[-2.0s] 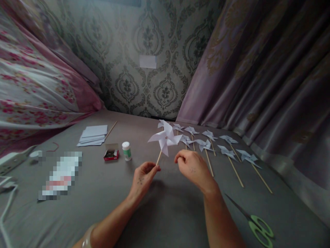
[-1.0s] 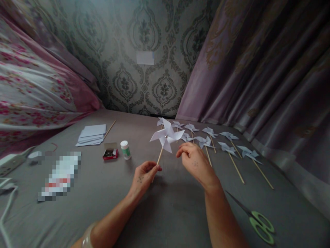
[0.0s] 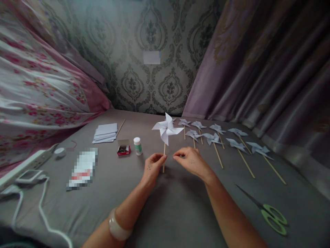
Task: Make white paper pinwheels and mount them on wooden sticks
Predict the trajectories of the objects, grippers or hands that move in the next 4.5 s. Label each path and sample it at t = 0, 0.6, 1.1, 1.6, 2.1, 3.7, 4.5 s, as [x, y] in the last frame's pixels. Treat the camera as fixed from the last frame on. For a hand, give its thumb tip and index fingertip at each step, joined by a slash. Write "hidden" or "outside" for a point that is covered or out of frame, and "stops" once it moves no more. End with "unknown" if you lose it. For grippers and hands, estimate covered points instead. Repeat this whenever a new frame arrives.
white paper pinwheel on a wooden stick: [167, 130] [163, 131] [167, 133] [175, 131] [176, 131] hidden [175, 132]
left hand: [168, 155]/[166, 158] [166, 156]/[163, 158] [165, 153]/[161, 155] [166, 154]/[162, 156] [166, 155]/[163, 157] [166, 156]/[163, 157] [104, 135]/[106, 135]
right hand: [174, 156]/[172, 157] [162, 168]/[163, 169] [167, 163]/[166, 166] [174, 152]/[175, 153] [175, 150]/[175, 149] unknown

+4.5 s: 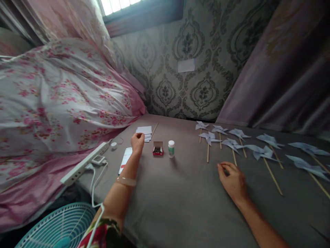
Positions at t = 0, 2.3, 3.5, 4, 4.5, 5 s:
square white paper sheet: [145, 130] hidden [147, 129] [146, 128] [146, 116] [185, 119]

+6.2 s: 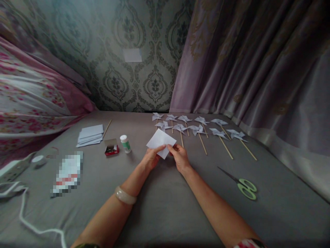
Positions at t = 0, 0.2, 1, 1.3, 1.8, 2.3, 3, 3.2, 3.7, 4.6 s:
square white paper sheet: [161, 143] [162, 142] [163, 138] [158, 137] [157, 136] [157, 136] [151, 128] [152, 125] [150, 130] [151, 132]
green-handled scissors: [240, 183] [240, 183] [240, 183] [241, 183] [241, 183] [232, 165] [172, 139] [170, 144] [164, 153] [163, 154]
left hand: [166, 146]/[163, 141] [163, 142]/[161, 140] [166, 146]/[161, 146] [162, 143]/[156, 145] [160, 143]/[154, 145] [160, 143]/[154, 145] [156, 136]/[151, 138] [157, 134]/[151, 136] [155, 138]/[151, 140] [156, 138]/[152, 140]
right hand: [168, 145]/[169, 145] [169, 145]/[170, 145] [190, 149]/[191, 150] [242, 179]/[241, 179] [247, 190]/[248, 191] [234, 171]/[235, 169] [175, 135]/[169, 143] [170, 140]/[165, 149] [159, 156]/[164, 160] [158, 157]/[166, 161]

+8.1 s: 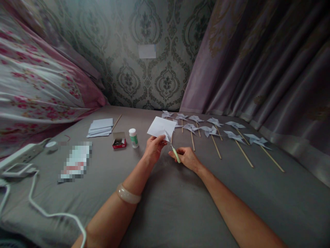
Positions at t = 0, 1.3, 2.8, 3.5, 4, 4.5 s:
square white paper sheet: [162, 129] [162, 129] [158, 128] [177, 141] [178, 136] [179, 133]
green-handled scissors: [174, 149] [173, 150] [176, 150] [195, 137] stops
left hand: [167, 136]/[162, 136] [163, 133]/[160, 135] [160, 132]/[157, 132] [176, 145]/[176, 142] [172, 136]/[170, 138] [181, 143]/[178, 142]
right hand: [167, 154]/[175, 159] [167, 155]/[175, 161] [172, 158]/[176, 158] [187, 140]/[188, 141] [187, 139]/[189, 141] [188, 137]/[189, 139]

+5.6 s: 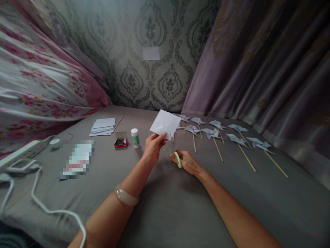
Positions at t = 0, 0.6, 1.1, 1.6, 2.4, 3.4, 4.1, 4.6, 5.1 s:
right hand: [168, 157]/[175, 162] [168, 156]/[176, 162] [168, 157]/[176, 162] [168, 156]/[176, 162] [168, 155]/[177, 162] [170, 153]/[177, 159] [170, 153]/[177, 160] [170, 153]/[178, 160] [172, 151]/[176, 157]

